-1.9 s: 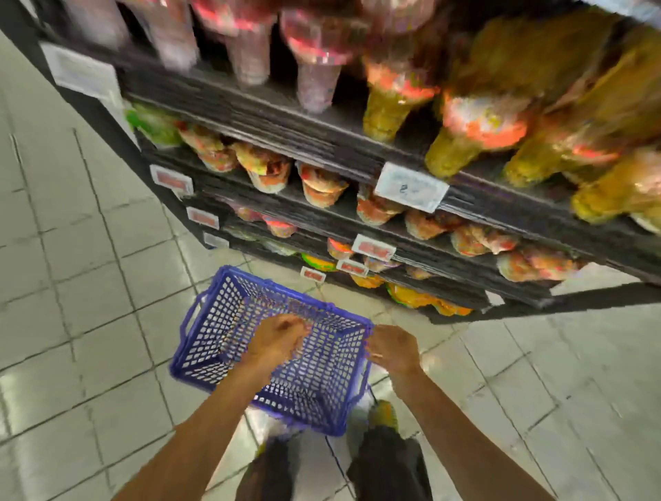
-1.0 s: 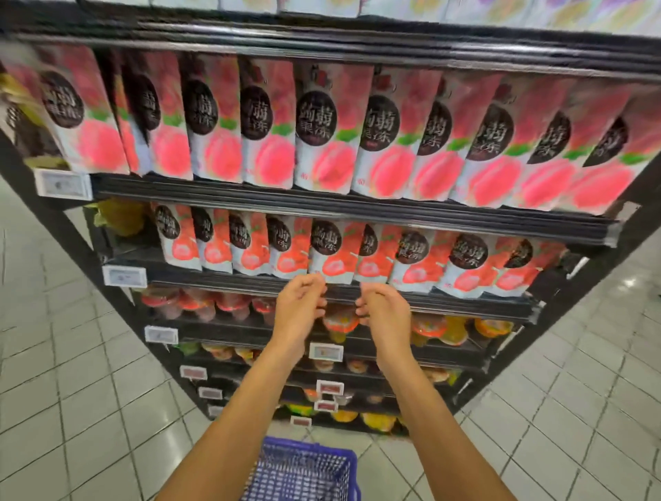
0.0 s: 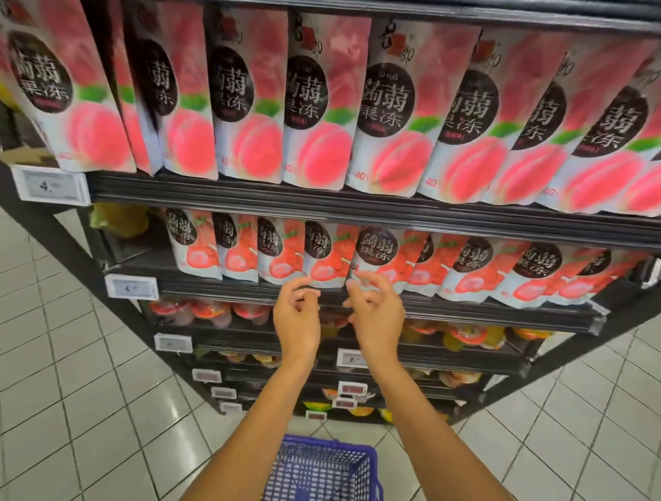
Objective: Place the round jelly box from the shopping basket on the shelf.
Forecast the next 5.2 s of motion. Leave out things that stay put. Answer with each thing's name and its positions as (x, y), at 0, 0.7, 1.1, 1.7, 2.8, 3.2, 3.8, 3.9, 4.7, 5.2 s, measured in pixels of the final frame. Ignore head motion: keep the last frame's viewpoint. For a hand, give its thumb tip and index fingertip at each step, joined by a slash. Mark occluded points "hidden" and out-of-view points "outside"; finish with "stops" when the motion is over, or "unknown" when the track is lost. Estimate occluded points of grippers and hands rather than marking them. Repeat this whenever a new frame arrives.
blue plastic shopping basket: (318, 477) (318, 477) (318, 477) (318, 477) (318, 477) (318, 477) (318, 477) (318, 477) (297, 488) (292, 488)
strawberry jelly pouch: (279, 250) (279, 250) (290, 250) (293, 250) (293, 250) (293, 250) hidden hidden hidden hidden
strawberry jelly pouch: (237, 246) (237, 246) (237, 246) (244, 244) (255, 245) (255, 245) hidden hidden hidden hidden
strawberry jelly pouch: (193, 243) (193, 243) (193, 243) (193, 243) (220, 244) (219, 234) hidden hidden hidden hidden
left hand: (312, 291)/(316, 279) (275, 282)/(273, 270) (255, 283)/(256, 270) (230, 281)/(235, 272) (209, 285)/(193, 255) (224, 372)/(238, 366) (231, 494)/(231, 497) outside/(232, 499) (229, 490)/(226, 491) (214, 490)/(210, 494)
right hand: (352, 278)/(356, 275) (300, 268)/(307, 263) (316, 269)/(314, 267) (265, 260)/(267, 264) (230, 259)/(231, 260) (290, 360)/(287, 363) outside outside (374, 495)/outside (380, 498)/outside

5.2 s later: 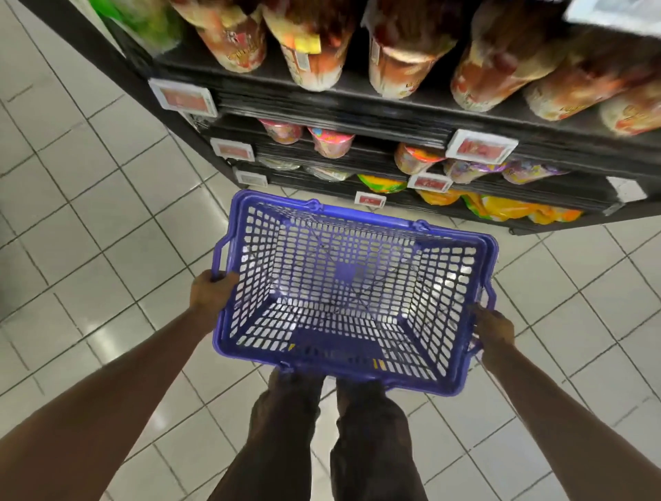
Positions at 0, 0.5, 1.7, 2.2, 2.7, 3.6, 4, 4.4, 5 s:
blue plastic shopping basket: (353, 290) hidden hidden hidden hidden hidden hidden hidden outside
left hand: (236, 275)/(230, 279) (148, 282)/(145, 286) outside outside outside outside outside outside outside
right hand: (468, 307)/(469, 312) (534, 291)/(539, 302) outside outside outside outside outside outside outside

